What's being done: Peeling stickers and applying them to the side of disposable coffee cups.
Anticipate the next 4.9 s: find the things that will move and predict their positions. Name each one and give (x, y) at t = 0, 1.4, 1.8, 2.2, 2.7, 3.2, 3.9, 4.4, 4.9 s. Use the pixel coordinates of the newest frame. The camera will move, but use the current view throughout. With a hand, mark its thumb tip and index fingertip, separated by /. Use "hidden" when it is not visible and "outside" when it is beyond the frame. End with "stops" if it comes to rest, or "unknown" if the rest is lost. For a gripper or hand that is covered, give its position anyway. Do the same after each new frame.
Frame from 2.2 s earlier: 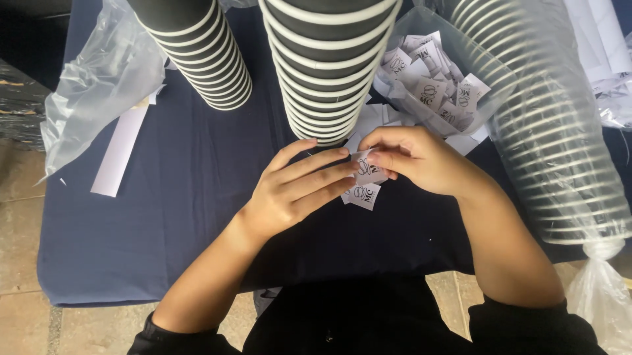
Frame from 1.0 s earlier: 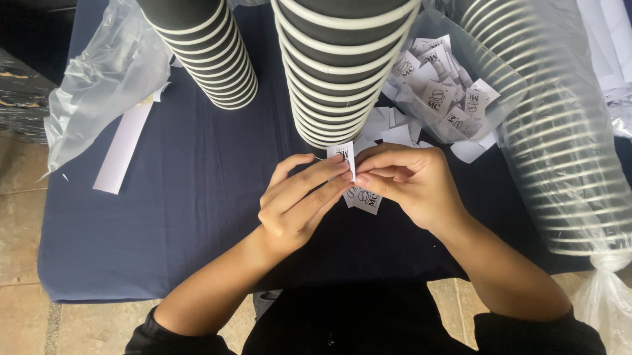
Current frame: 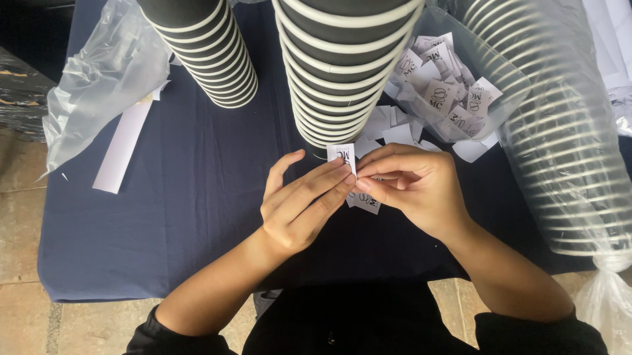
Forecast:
tall stack of black paper cups: (341, 67) (341, 67) (341, 67) (341, 67) (341, 67) (342, 72) (323, 78) (324, 77) (342, 87)
black paper cup: hidden hidden hidden hidden hidden (320, 149) (333, 146) (334, 147) (345, 164)
white MC logo sticker: (342, 160) (355, 170) (363, 188) (371, 206) (366, 202) (361, 168) (342, 153) (341, 151) (350, 167)
white sticker backing paper: hidden (371, 162) (394, 134) hidden hidden hidden hidden hidden hidden
left hand: (349, 191)/(355, 182) (348, 183)/(346, 182) (357, 198)/(359, 201) (358, 214)/(365, 217) (358, 209)/(356, 213) (348, 164)/(326, 97) (322, 124)/(329, 95) (321, 129)/(328, 98) (334, 143)/(341, 111)
right hand: (364, 182)/(360, 174) (388, 166)/(387, 156) (395, 142)/(392, 144) (368, 194)/(359, 193) (369, 194)/(364, 194) (369, 163)/(371, 155) (356, 154)/(360, 155) (355, 151)/(359, 151) (355, 146)/(382, 138)

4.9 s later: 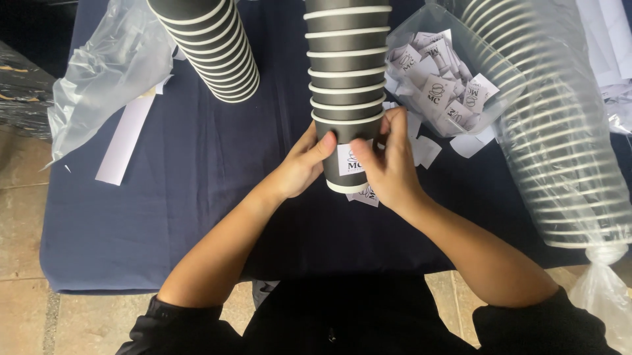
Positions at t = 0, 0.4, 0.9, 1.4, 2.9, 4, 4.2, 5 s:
tall stack of black paper cups: (347, 79) (344, 78) (321, 77) (481, 80) (361, 108) (313, 55) stops
black paper cup: (348, 156) (350, 154) (331, 154) (356, 211) hidden hidden hidden hidden
white MC logo sticker: (353, 159) (363, 153) (334, 154) (353, 219) hidden hidden hidden hidden
white MC logo sticker: hidden hidden hidden hidden hidden (378, 147) (368, 168) (345, 140)
left hand: (337, 134)/(344, 104) (337, 133)/(340, 102) (309, 127)/(333, 103) (356, 192)/(381, 189) (355, 235)/(336, 112) (311, 137)/(241, 66) (350, 172)/(357, 169) (351, 165)/(351, 160)
right hand: (358, 138)/(384, 131) (355, 135)/(383, 124) (356, 156)/(368, 131) (404, 143)/(416, 97) (377, 223)/(348, 143) (384, 139)/(382, 137) (372, 151)/(367, 150) (360, 163)/(355, 154)

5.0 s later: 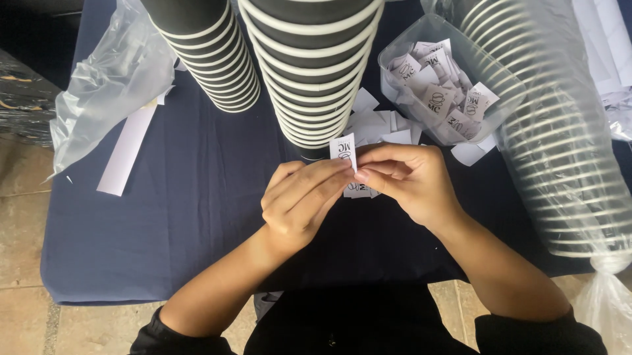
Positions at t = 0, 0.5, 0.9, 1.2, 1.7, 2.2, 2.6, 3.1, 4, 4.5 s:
white MC logo sticker: (344, 153) (343, 154) (344, 156) (345, 156) (344, 157) (346, 157) (358, 176) (352, 169) (373, 151) (383, 150)
left hand: (350, 179)/(350, 174) (350, 177)/(352, 176) (350, 179)/(352, 178) (351, 181)/(353, 179) (352, 181)/(354, 178) (353, 180)/(357, 179) (355, 198)/(368, 184) (349, 176)/(350, 172) (343, 148)/(274, 78) (332, 166)/(297, 90)
right hand: (359, 175)/(355, 166) (362, 174)/(359, 169) (362, 175)/(359, 169) (361, 175)/(359, 171) (363, 177)/(358, 170) (365, 176)/(361, 169) (368, 183)/(363, 180) (390, 144)/(392, 138) (377, 146)/(375, 146) (381, 142)/(380, 143)

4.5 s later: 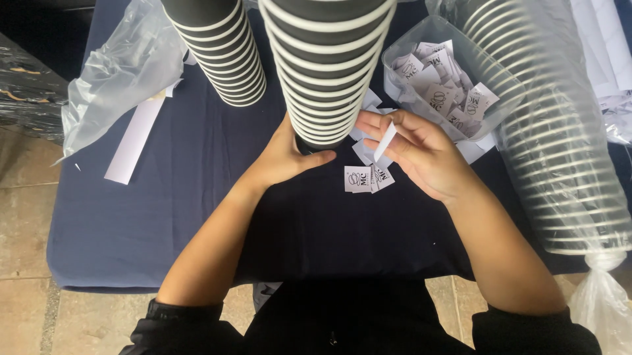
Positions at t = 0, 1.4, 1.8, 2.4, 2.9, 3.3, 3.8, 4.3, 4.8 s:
tall stack of black paper cups: (325, 69) (334, 83) (334, 83) (335, 82) (343, 86) (326, 84) (334, 88) (321, 88) (431, 94)
black paper cup: (318, 150) (340, 152) (342, 154) (342, 153) (354, 164) (342, 161) (354, 169) (336, 167) (356, 206)
white MC logo sticker: (385, 141) (352, 161) (352, 156) (352, 153) (359, 166) (347, 162) (363, 168) (333, 166) (355, 211)
left hand: (335, 158)/(303, 84) (335, 136)/(331, 104) (336, 138)/(333, 104) (336, 139)/(333, 103) (341, 148)/(343, 112) (325, 146)/(336, 111) (334, 157)/(338, 109) (354, 175)/(344, 128) (363, 222)/(369, 182)
right hand: (383, 133)/(382, 135) (365, 154)/(367, 159) (364, 148)/(367, 153) (363, 146)/(366, 149) (371, 139)/(387, 143) (357, 170)/(380, 150) (347, 168)/(392, 144) (361, 168)/(376, 159) (369, 169)/(381, 117)

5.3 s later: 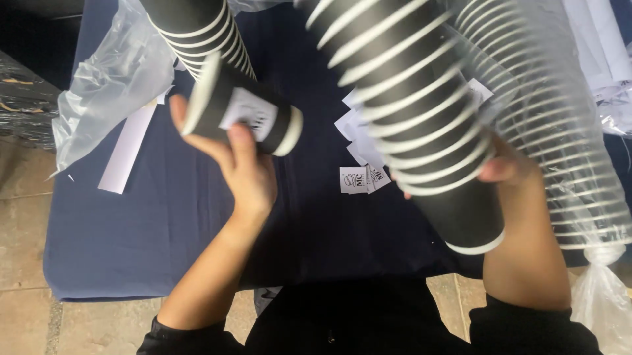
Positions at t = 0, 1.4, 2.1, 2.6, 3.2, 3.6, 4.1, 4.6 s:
tall stack of black paper cups: (415, 118) (324, 78) (325, 74) (334, 78) (330, 71) stops
white MC logo sticker: (354, 179) (354, 179) (350, 180) (359, 167) (365, 148) (354, 169) (343, 151) (345, 151)
left hand: (233, 125)/(175, 106) (337, 149)/(283, 72) (342, 154)/(308, 85) (348, 165)/(310, 88) (288, 152)/(275, 120) (355, 194)/(360, 190) (350, 176)/(352, 168) (352, 176)/(354, 171)
right hand: (481, 174)/(439, 134) (376, 130)/(369, 125) (358, 187)/(353, 189) (361, 162)/(354, 159) (375, 150)/(374, 146) (364, 160)/(354, 155) (361, 171)/(358, 169) (363, 170)/(362, 168)

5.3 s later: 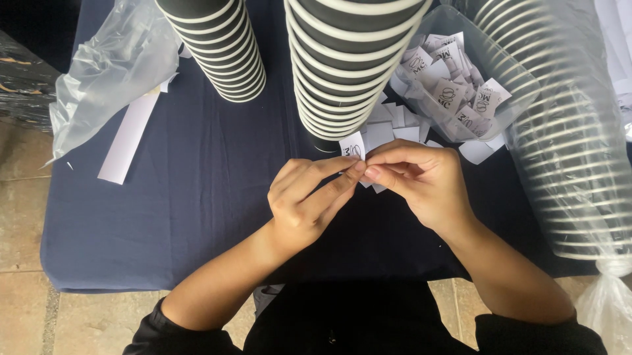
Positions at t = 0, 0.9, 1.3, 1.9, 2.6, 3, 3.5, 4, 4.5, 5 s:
tall stack of black paper cups: (346, 61) (346, 61) (346, 61) (346, 61) (311, 58) (308, 59) (319, 74) (376, 76) (372, 83) (344, 77)
white MC logo sticker: (353, 149) (370, 175) (366, 187) (365, 167) (369, 152) (377, 165) (378, 171) (391, 173) (385, 198) (378, 187)
left hand: (361, 176)/(364, 172) (366, 185)/(373, 183) (349, 187)/(353, 183) (362, 172)/(359, 172) (348, 156)/(314, 84) (338, 142)/(297, 73) (332, 138)/(302, 74) (331, 180)/(328, 97) (372, 206)/(297, 85) (345, 164)/(318, 84)
right hand: (371, 170)/(367, 166) (375, 181)/(369, 179) (398, 149)/(402, 144) (371, 162)/(369, 162) (369, 153)/(371, 160) (379, 154)/(382, 156) (382, 155)/(385, 159) (396, 161)/(398, 158) (389, 184)/(391, 184) (389, 175)/(388, 176)

